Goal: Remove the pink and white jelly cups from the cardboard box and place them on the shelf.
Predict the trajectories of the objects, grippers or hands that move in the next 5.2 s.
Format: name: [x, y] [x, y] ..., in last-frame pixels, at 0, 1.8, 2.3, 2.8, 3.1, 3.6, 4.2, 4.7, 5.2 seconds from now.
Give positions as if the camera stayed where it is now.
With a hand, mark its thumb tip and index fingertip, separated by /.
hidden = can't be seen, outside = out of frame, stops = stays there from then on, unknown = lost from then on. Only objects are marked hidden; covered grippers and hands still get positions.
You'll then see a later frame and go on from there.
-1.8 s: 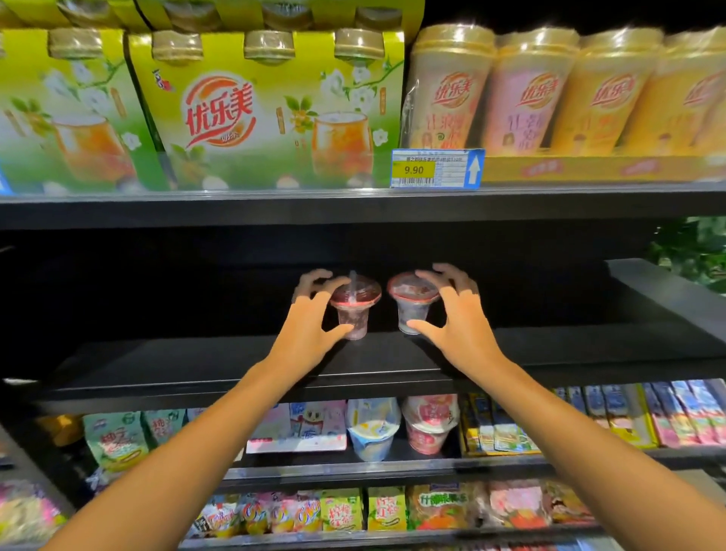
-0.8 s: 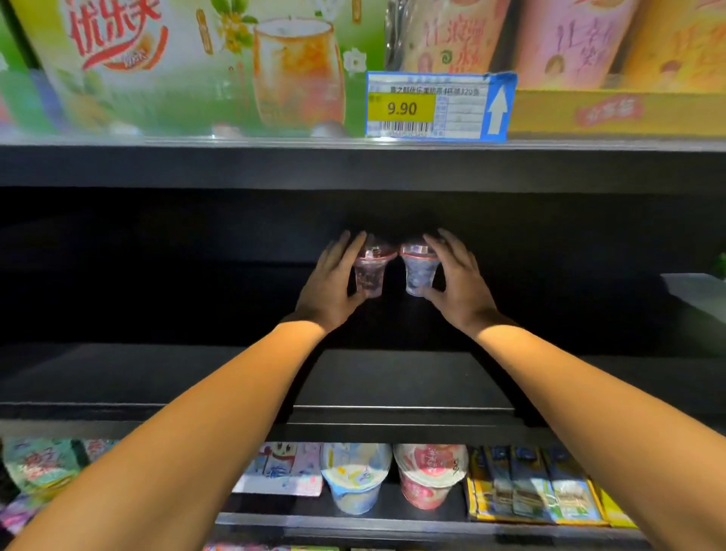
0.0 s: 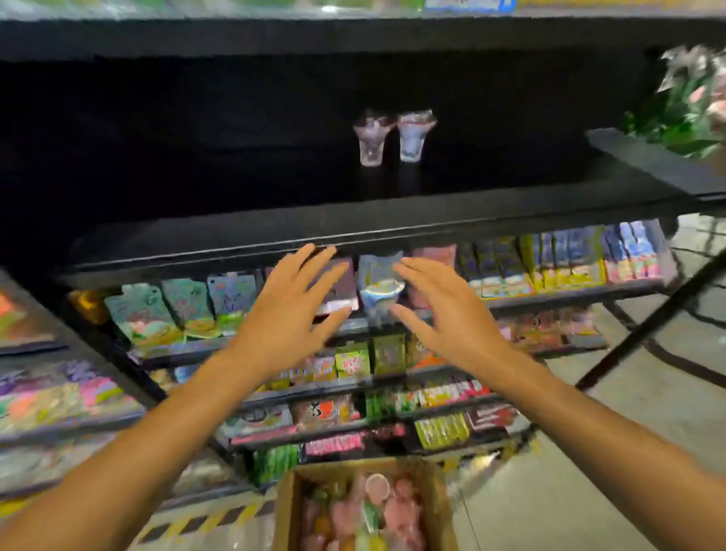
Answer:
pink jelly cup with pink rim: hidden hidden hidden [342, 510] [335, 482] [374, 425] [409, 221] [431, 167] [467, 138]
pink jelly cup with red lid: [377, 489] [377, 489] [378, 499] [376, 492] [385, 470] [468, 410] [493, 218] [516, 158] [511, 132]

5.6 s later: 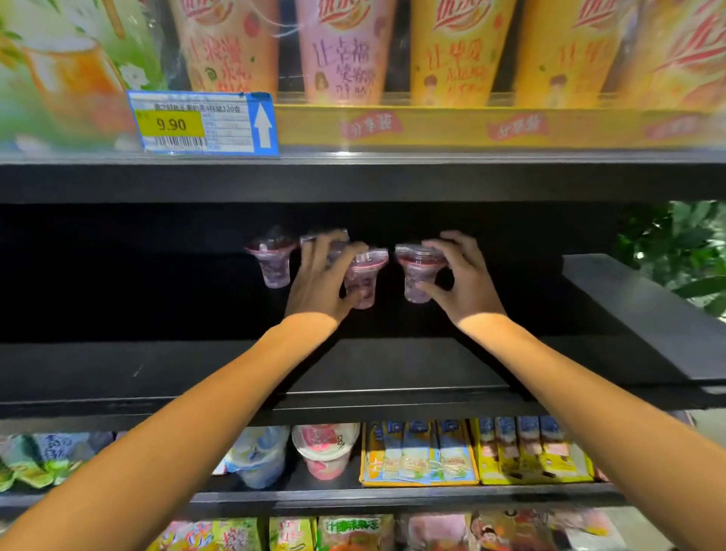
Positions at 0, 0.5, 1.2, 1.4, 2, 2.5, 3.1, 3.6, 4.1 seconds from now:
pink jelly cup with pink rim: [363, 276] [374, 261] [368, 261] stops
pink jelly cup with red lid: [420, 272] [419, 260] [419, 253] stops
left hand: [355, 293]/[362, 247] [367, 276]/[371, 238] [279, 360]/[287, 300] [164, 492]/[195, 401] outside outside outside outside outside
right hand: [423, 289]/[429, 245] [422, 275]/[427, 235] [361, 358]/[387, 305] [270, 508]/[300, 426] outside outside outside outside outside

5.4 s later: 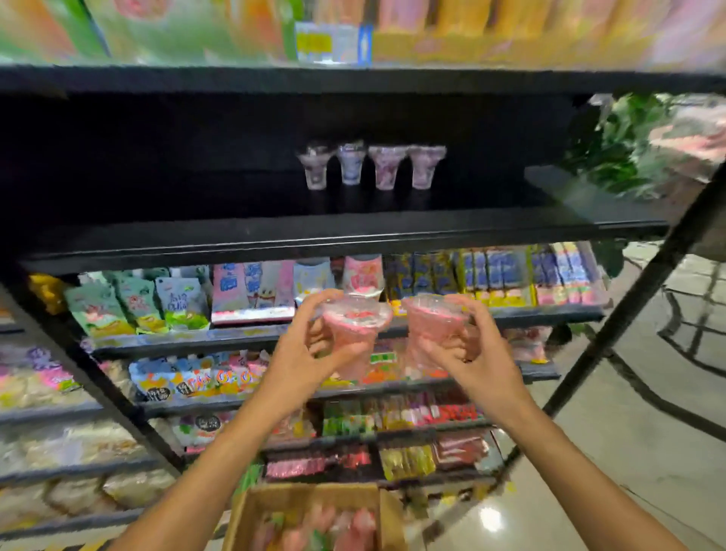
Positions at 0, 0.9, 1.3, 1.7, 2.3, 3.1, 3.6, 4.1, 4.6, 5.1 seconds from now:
pink jelly cup with white label: [354, 334] [472, 182] [463, 174] [460, 177] [458, 168] stops
pink jelly cup: [432, 329] [539, 182] [506, 172] [495, 175] [490, 166] stops
left hand: [358, 353]/[340, 302] [477, 194]/[468, 151] [470, 184]/[457, 153] [463, 189]/[456, 153] [458, 178]/[460, 148] [382, 176]/[371, 159] [397, 189]/[396, 171] [399, 187]/[397, 168] [387, 207]/[379, 189] [283, 381]/[287, 355]
right hand: [427, 349]/[444, 306] [533, 202]/[556, 161] [504, 187]/[514, 155] [497, 193]/[504, 160] [494, 182]/[500, 149] [433, 193]/[436, 177] [406, 191]/[409, 175] [405, 188]/[410, 172] [405, 194]/[407, 178] [348, 377]/[350, 350]

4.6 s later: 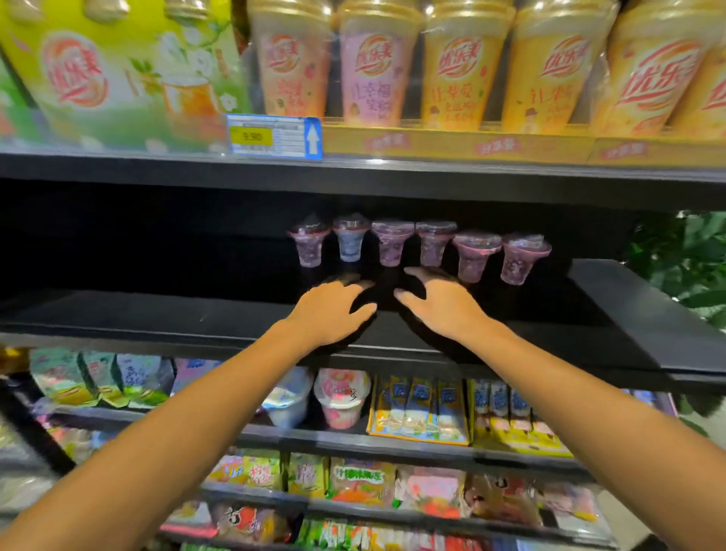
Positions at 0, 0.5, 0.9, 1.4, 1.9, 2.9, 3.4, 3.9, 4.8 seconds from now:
pink jelly cup with pink rim: hidden hidden hidden outside outside outside outside outside [140, 290]
white jelly cup with red rim: hidden hidden hidden outside outside outside outside outside [230, 298]
left hand: [373, 304]/[370, 279] [178, 540]/[205, 491] outside outside outside outside outside outside/[199, 545] [148, 311]/[149, 257]
right hand: [396, 290]/[407, 268] outside/[284, 502] outside outside outside outside outside outside [207, 317]/[222, 265]

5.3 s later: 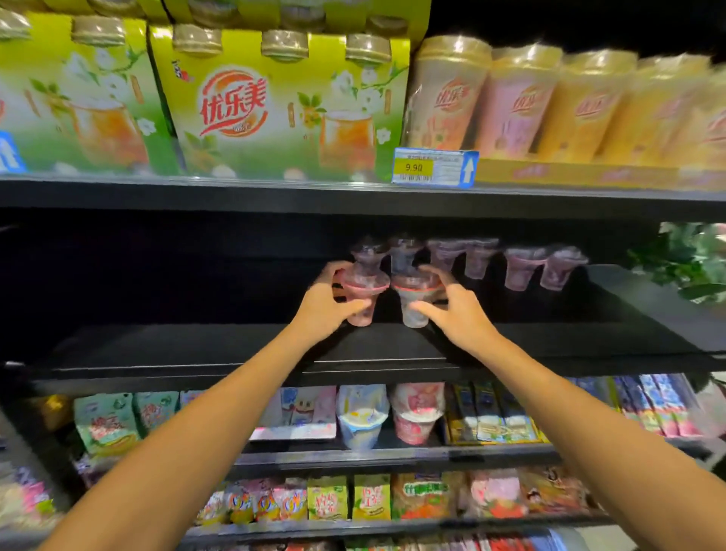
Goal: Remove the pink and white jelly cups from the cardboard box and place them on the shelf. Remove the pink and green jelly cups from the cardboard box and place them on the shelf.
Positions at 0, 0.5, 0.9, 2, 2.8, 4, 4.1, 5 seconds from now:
pink jelly cup with pink rim: [363, 295] [369, 277] [368, 273] [366, 272] [367, 273] [363, 274] [363, 274] hidden
white jelly cup with red rim: [416, 298] [414, 276] [411, 271] [412, 273] [413, 273] [411, 275] [411, 275] hidden
left hand: [366, 307]/[355, 269] [373, 290]/[359, 257] [372, 282]/[356, 252] [359, 296]/[365, 252] [377, 283]/[359, 251] [356, 309]/[348, 271] [347, 319]/[331, 299] outside
right hand: [416, 307]/[421, 269] [414, 287]/[421, 257] [412, 281]/[418, 245] [412, 308]/[428, 252] [408, 286]/[418, 252] [429, 315]/[452, 295] [426, 322]/[443, 294] outside

